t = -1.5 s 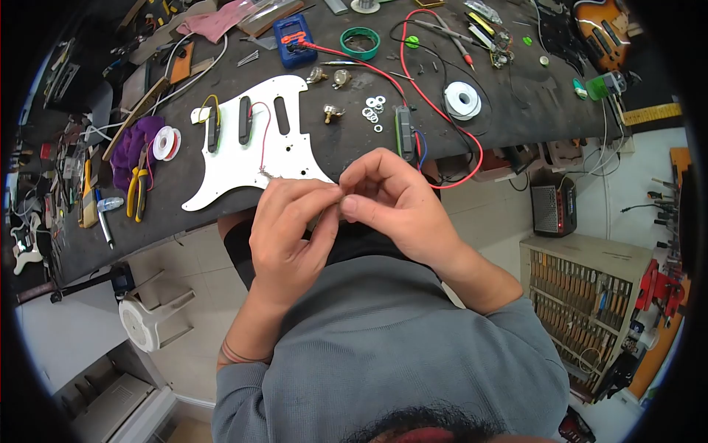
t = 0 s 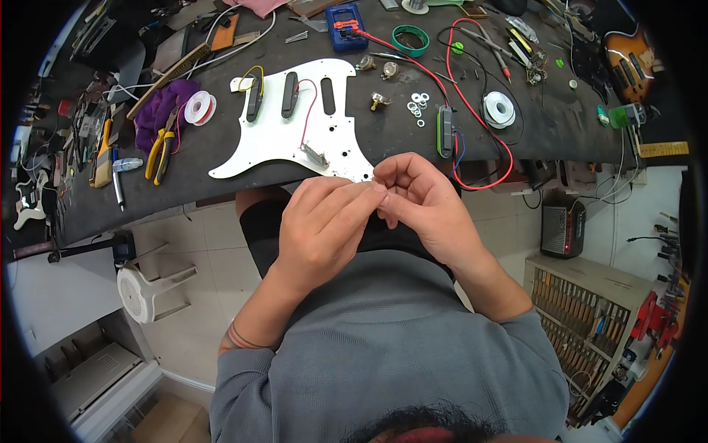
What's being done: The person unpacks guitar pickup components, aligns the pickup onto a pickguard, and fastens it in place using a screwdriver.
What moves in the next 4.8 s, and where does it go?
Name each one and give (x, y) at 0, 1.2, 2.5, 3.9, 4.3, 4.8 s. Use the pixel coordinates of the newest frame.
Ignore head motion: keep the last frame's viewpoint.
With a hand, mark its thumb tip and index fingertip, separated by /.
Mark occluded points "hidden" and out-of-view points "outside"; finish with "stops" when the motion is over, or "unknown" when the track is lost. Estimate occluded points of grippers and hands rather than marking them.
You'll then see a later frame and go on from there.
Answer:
left hand: (364, 202)/(378, 186) (454, 130)/(432, 120) (460, 131)/(446, 109) (471, 68)/(466, 59) (444, 74)/(446, 65) (401, 121)/(410, 113)
right hand: (380, 192)/(374, 173) (493, 146)/(485, 137) (483, 136)/(475, 127) (520, 104)/(520, 93) stops

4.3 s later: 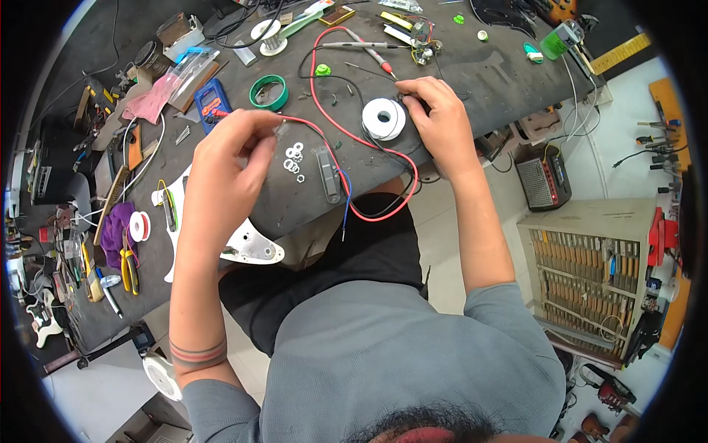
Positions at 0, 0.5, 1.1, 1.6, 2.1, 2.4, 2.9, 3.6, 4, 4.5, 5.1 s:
white guitar pickguard: (239, 235) (239, 235) (239, 235) (203, 227) (188, 247) (175, 249) (156, 263) (119, 271) (126, 283) (147, 286) (163, 279)
black pickup with yellow wire: (170, 210) (170, 210) (170, 210) (172, 220) (160, 229) (149, 225) (145, 229) (129, 235) (134, 246) (143, 243) (151, 229)
black pickup with red wire: (189, 196) (189, 196) (189, 196) (192, 205) (178, 216) (166, 217) (157, 228) (128, 233) (135, 244) (145, 243) (158, 236)
small silver screw: hidden (264, 194) (292, 219) (281, 240) (248, 231) (241, 237) (224, 251) (205, 220) (202, 200) (210, 198) (210, 198)
left hand: (273, 139)/(273, 126) (249, 212)/(249, 203) (269, 235)/(260, 224) (199, 168)/(191, 157) (192, 170)/(191, 164) (181, 300)/(179, 273) (196, 282)/(180, 269) (134, 286)/(124, 290) (135, 297)/(122, 300) (145, 309)/(139, 310) (163, 303)/(157, 303)
right hand: (410, 99)/(405, 86) (408, 96)/(405, 90) (299, 226)/(292, 214) (279, 244)/(273, 247) (247, 238)/(241, 242) (239, 241)/(232, 247) (223, 258)/(220, 260) (209, 223)/(209, 219) (207, 208)/(206, 200) (234, 237)/(222, 228) (239, 245)/(233, 240)

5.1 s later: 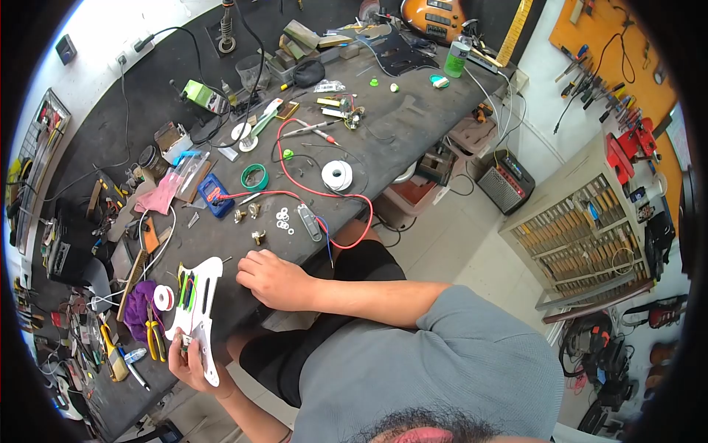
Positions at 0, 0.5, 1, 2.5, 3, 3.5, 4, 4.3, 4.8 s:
white guitar pickguard: (197, 313) (192, 308) (195, 305) (165, 290) (160, 306) (158, 302) (155, 284) (155, 281) (163, 283)
black pickup with red wire: (188, 288) (184, 287) (185, 286) hidden hidden hidden hidden hidden (172, 288)
left hand: (195, 344)/(191, 340) (186, 340)/(179, 333) (192, 336)/(184, 329) (178, 292)/(147, 268) (162, 320)/(140, 314) (159, 343)/(148, 342) stops
right hand: (255, 288)/(250, 282) (256, 288)/(252, 282) (258, 288)/(251, 282) (182, 292)/(159, 267) (177, 296)/(155, 265) (180, 298)/(157, 268) (172, 272)/(164, 244) (170, 266)/(163, 239) (178, 282)/(162, 251)

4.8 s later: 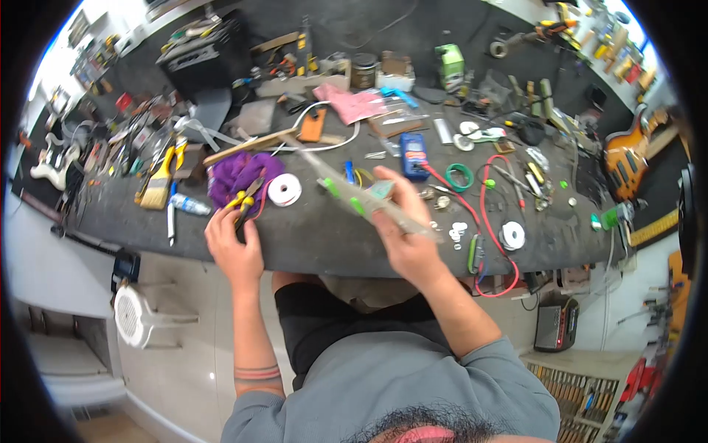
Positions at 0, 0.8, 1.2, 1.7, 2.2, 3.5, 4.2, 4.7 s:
white guitar pickguard: (363, 204) (323, 250) (323, 259) (324, 257) (329, 254) (324, 252) (324, 251) (318, 245)
black pickup with red wire: (351, 173) (351, 173) (351, 173) (349, 208) (351, 207) (340, 236) (340, 235) (344, 229)
left hand: (248, 223)/(238, 214) (297, 276)/(303, 256) (305, 280)/(302, 256) (306, 283)/(303, 260) (310, 280)/(308, 256) (313, 273)/(309, 250) (312, 271)/(307, 243) (325, 283)/(310, 241)
right hand: (370, 214)/(379, 172) (333, 296)/(312, 263) (377, 247)/(356, 215) (363, 214)/(361, 205) (369, 208)/(362, 201) (353, 240)/(343, 230) (354, 239)/(341, 227) (361, 232)/(343, 219)

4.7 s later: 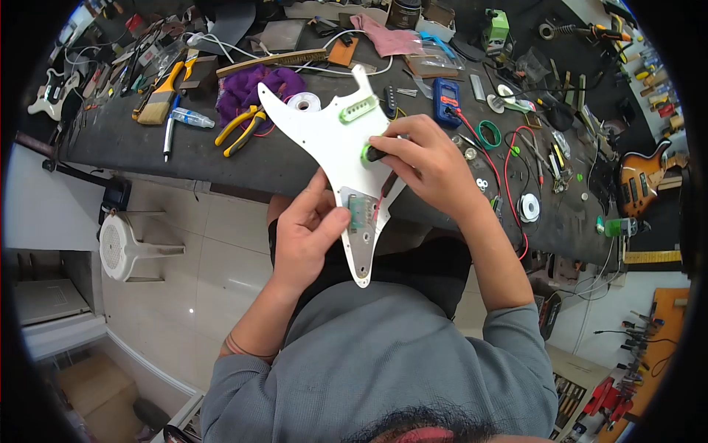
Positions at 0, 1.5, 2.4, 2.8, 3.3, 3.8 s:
white guitar pickguard: (343, 166) (347, 168) (334, 195) (332, 195) (340, 196) (344, 184)
black pickup with red wire: (377, 152) (380, 146) (353, 180) (358, 162) (356, 124) (354, 96)
left hand: (345, 211)/(332, 161) (347, 232)/(329, 170) (332, 233)/(314, 196) (323, 233)/(306, 198) (339, 238)/(328, 199) (343, 218)/(329, 197)
right hand: (392, 161)/(379, 140) (393, 157)/(388, 121) (374, 185)/(357, 173) (373, 169)/(365, 156) (350, 101)/(345, 94) (544, 136)/(537, 110)

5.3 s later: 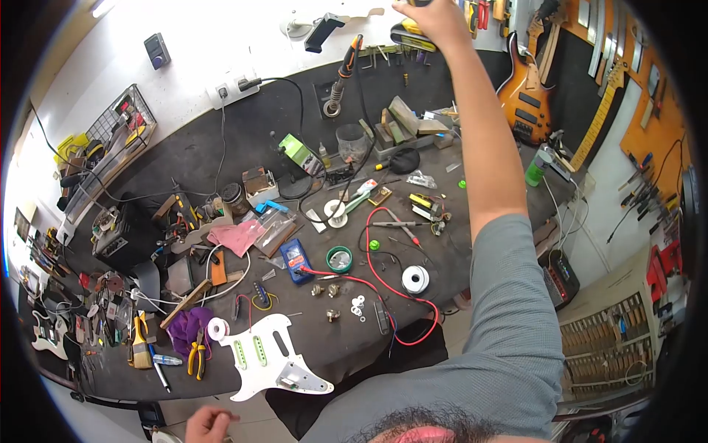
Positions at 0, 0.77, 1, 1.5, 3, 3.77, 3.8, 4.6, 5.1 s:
yellow and black cordless drill: (414, 33) (211, 338) (284, 371) (298, 410) (177, 373) (148, 418) (149, 423) (295, 439) (314, 435)
dark metal screwdriver bit: hidden hidden hidden hidden (384, 54) hidden hidden (291, 387) (296, 386)
left hand: (225, 415)/(230, 417) (270, 357)/(251, 305) (324, 376)/(287, 347) (318, 394)/(269, 360) (215, 348)/(201, 321) (190, 398)/(177, 369) (188, 406)/(174, 376) outside/(265, 421) (325, 437)/(279, 419)
right hand: (396, 4)/outside (327, 358)/(313, 325) (324, 315)/(289, 332) (341, 332)/(320, 370) (387, 51)/(385, 56) (397, 171)/(397, 168) (398, 169)/(399, 166) (293, 365)/(279, 377) (297, 370)/(288, 381)

